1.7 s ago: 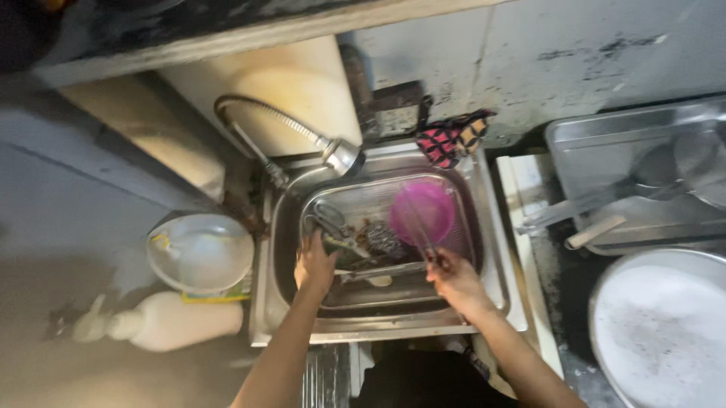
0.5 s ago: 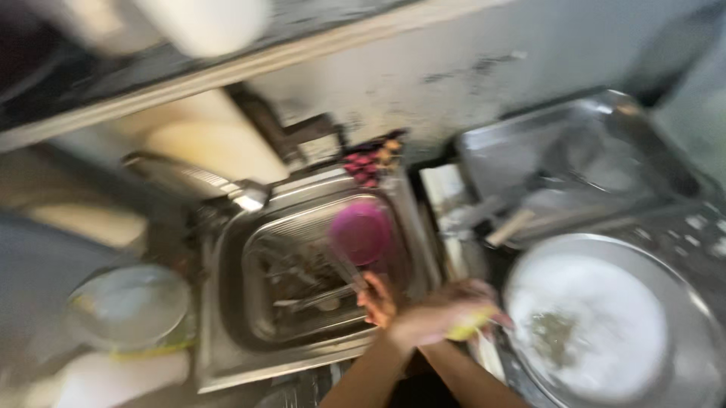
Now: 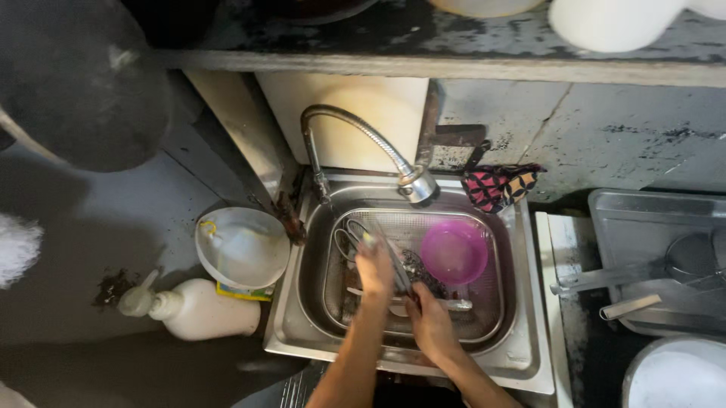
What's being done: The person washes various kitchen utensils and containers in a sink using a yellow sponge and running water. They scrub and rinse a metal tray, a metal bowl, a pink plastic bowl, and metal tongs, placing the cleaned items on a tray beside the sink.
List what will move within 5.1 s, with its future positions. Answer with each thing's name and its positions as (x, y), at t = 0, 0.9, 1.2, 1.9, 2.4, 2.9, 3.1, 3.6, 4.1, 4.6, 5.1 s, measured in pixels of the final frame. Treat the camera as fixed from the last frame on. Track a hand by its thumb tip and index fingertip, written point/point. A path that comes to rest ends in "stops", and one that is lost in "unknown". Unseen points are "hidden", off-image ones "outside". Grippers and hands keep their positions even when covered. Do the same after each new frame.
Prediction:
slim metal tongs: (396, 267) (386, 276) (432, 253) (447, 249) (427, 290) (460, 288) (455, 288) (455, 259) (450, 247) (537, 231) (416, 275)
yellow sponge: (369, 240) (348, 231) (410, 294) (402, 258) (395, 229) (421, 298) stops
left hand: (382, 235)/(392, 237) (373, 246)/(388, 251) (407, 286)/(423, 276) (424, 278)/(427, 299) (403, 221)/(411, 224) (321, 177)/(321, 179) (356, 191)/(358, 188) (450, 237)/(448, 245) (470, 203)/(474, 206) (473, 264)/(477, 245) (346, 281)/(336, 291)
right hand: (401, 294)/(405, 289) (402, 295)/(398, 308) (419, 250)/(407, 256) (442, 213)/(427, 213) (413, 265)/(410, 255) (455, 270)/(439, 281) (450, 262)/(432, 262) (460, 246)/(456, 231) (451, 249)/(447, 242) (492, 245)/(486, 228) (487, 248)/(466, 241)

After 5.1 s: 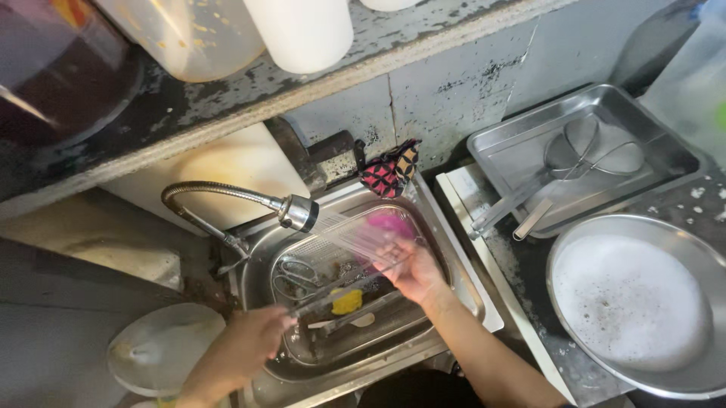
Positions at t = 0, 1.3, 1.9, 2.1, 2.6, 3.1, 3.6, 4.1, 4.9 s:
slim metal tongs: (346, 283) (576, 189) stops
wide metal tongs with scalloped tips: (357, 313) (348, 315) (357, 298) (356, 277) (414, 266) (427, 272) (438, 285) (439, 292) (387, 308)
black-handled knife: (360, 155) (360, 155) (360, 155) (360, 155) (360, 155) (360, 155) (362, 158) (376, 140) (380, 284)
chrome faucet lever: (233, 264) (234, 254) (242, 252) stops
white plastic spoon: (358, 321) (358, 321) (349, 304) (346, 299) (351, 300) (353, 301) hidden hidden (341, 310)
left hand: (285, 322)/(283, 335) (246, 250)/(224, 239) (358, 318)/(352, 316) (349, 305)/(343, 301) (361, 303)/(359, 306) (360, 319)/(360, 314) (372, 154)/(357, 155) (387, 139)/(373, 129) (359, 318)/(354, 299)
right hand: (399, 228)/(380, 230) (379, 308)/(372, 293) (377, 280)/(366, 258) (392, 275)/(394, 260) (405, 267)/(402, 253) (431, 269)/(414, 261) (430, 292)/(424, 273) (428, 301)/(430, 282) (389, 317)/(390, 302)

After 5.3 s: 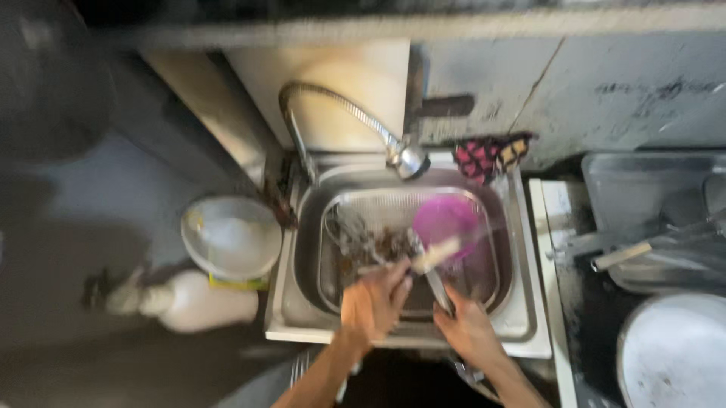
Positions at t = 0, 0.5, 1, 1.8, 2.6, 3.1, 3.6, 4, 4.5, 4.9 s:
wide metal tongs with scalloped tips: (440, 295) (440, 292) (466, 311) (470, 287) (452, 291) (477, 295) (485, 324) (497, 312) (479, 292) (469, 292)
black-handled knife: (429, 260) (440, 266) (430, 227) (385, 253) (413, 263) (360, 251) (357, 262) stops
steel wool scrubber: (402, 246) (402, 246) (402, 246) (402, 246) (402, 246) (402, 246) (402, 246) (410, 252) (443, 258) (438, 265)
chrome faucet lever: (312, 176) (312, 176) (312, 176) (312, 176) (312, 176) (312, 176) (308, 187) stops
left hand: (400, 277)/(398, 255) (412, 281)/(406, 259) (412, 266)/(406, 251) (373, 285)/(378, 265) (401, 299)/(396, 291) (351, 283)/(351, 267) (317, 168)/(300, 166) (422, 277)/(430, 272) (454, 225)/(457, 217) (455, 219)/(457, 221)
right hand: (436, 310)/(439, 284) (439, 309)/(442, 273) (470, 291)/(460, 309) (467, 263)/(453, 266) (463, 258)/(447, 260) (476, 275)/(463, 267) (475, 290)/(460, 281) (487, 270)/(473, 274) (462, 278)/(465, 255) (480, 230)/(483, 216)

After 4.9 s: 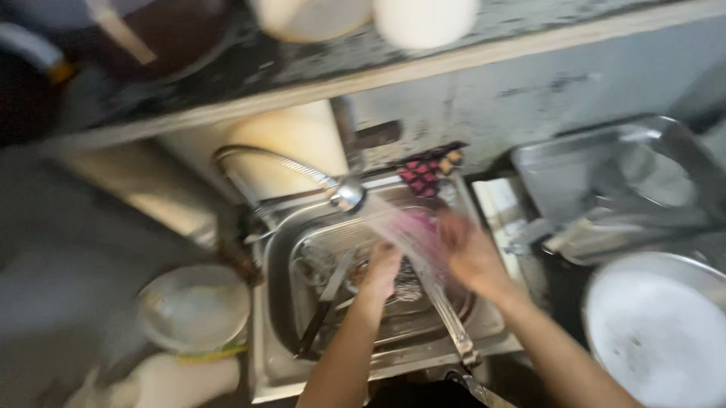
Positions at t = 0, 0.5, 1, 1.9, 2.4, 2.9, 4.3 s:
wide metal tongs with scalloped tips: (440, 300) (416, 296) (430, 290) (415, 308) (429, 309) stops
steel wool scrubber: (405, 281) (377, 286) (398, 281) (391, 268) (392, 271) (394, 273) (403, 274)
left hand: (411, 234)/(414, 235) (369, 241)/(357, 253) (384, 234)/(389, 234) (393, 247)/(394, 249) (403, 253)/(417, 254) (394, 232)/(384, 225) (414, 246)/(411, 235)
right hand: (433, 240)/(433, 226) (324, 230)/(325, 204) (413, 272)/(411, 261) (406, 286)/(403, 272) (424, 292)/(416, 276) (423, 301)/(417, 276) (418, 295)/(410, 277)

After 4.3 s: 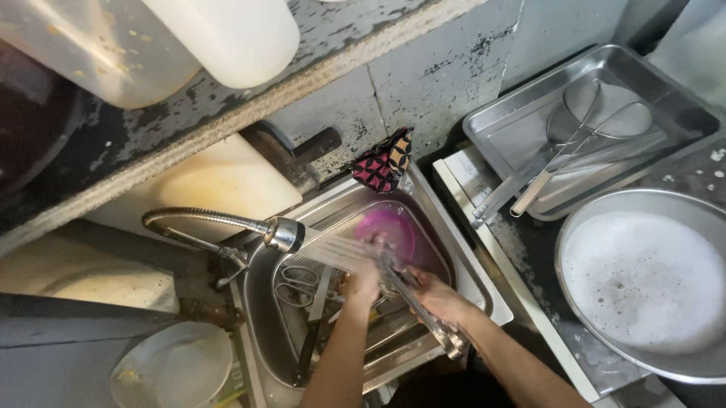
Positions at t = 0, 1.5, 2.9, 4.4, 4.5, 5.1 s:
wide metal tongs with scalloped tips: (416, 300) (412, 278) (402, 295) (405, 299) (403, 294) (407, 301)
steel wool scrubber: (381, 272) (346, 270) (368, 273) (382, 271) (367, 276) (393, 251)
left hand: (386, 242)/(381, 231) (330, 254)/(325, 251) (381, 271)/(382, 256) (377, 274)/(378, 264) (351, 258)/(349, 249) (394, 259)/(386, 244)
right hand: (400, 290)/(391, 272) (408, 273)/(400, 262) (381, 297)/(388, 278) stops

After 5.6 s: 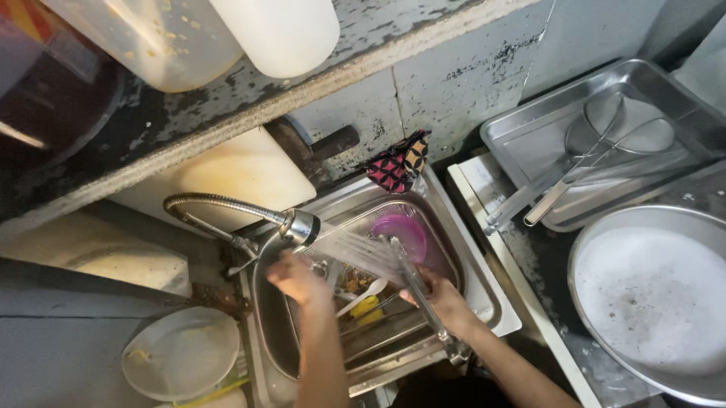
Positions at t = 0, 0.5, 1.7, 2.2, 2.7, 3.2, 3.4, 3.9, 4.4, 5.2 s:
steel wool scrubber: (390, 250) (379, 247) (364, 248) (386, 258) (389, 253) (393, 251) (370, 233) (384, 248) (359, 262) (358, 261)
left hand: (280, 247)/(273, 245) (366, 264)/(363, 242) (372, 240)/(372, 235) (395, 256)/(392, 249) (390, 238)/(391, 230) (397, 246)/(393, 231) (372, 222)/(372, 217) (395, 247)/(397, 239) (357, 246)/(351, 239) (366, 268)/(367, 263)
right hand: (401, 296)/(413, 267) (401, 294)/(410, 259) (403, 301)/(408, 270) (397, 311)/(401, 281) (401, 301)/(413, 277) (397, 304)/(404, 276) (396, 303)/(402, 277) (397, 296)/(402, 270) (422, 283)/(420, 263) (427, 294)/(430, 266)

